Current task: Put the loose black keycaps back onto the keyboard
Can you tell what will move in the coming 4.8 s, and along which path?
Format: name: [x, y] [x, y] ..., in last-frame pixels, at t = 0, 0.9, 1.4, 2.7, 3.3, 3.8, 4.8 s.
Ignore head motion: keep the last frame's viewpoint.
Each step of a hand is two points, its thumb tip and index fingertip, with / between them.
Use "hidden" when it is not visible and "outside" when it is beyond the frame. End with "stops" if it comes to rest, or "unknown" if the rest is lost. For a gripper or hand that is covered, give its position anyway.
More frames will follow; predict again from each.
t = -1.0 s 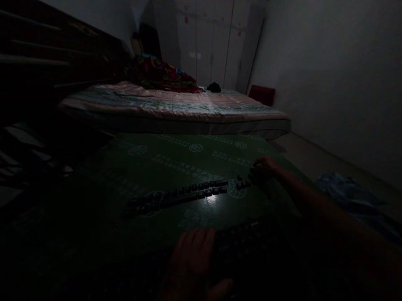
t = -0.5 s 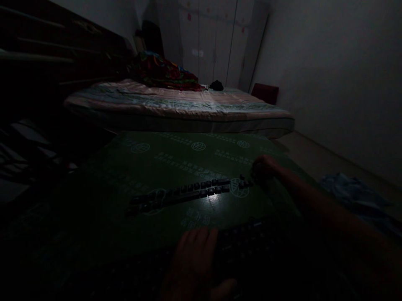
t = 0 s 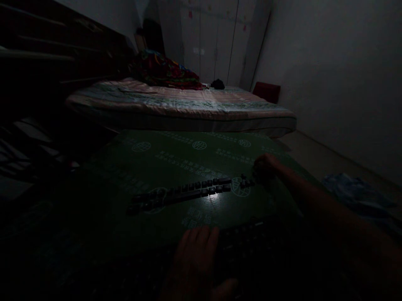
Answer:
black keycap: [256, 166] [262, 167] [280, 222] [278, 223] hidden hidden hidden
left hand: [223, 276]/[219, 234] [225, 273]/[221, 234] [232, 269]/[223, 238] [232, 269]/[223, 235] [234, 269]/[224, 234] [232, 267]/[222, 232] [226, 270]/[221, 232]
right hand: [253, 166]/[256, 166] [261, 172]/[260, 170] [292, 257]/[283, 249] [286, 254]/[282, 248] [286, 266]/[279, 256] [311, 257]/[302, 242] [273, 166]/[271, 168]

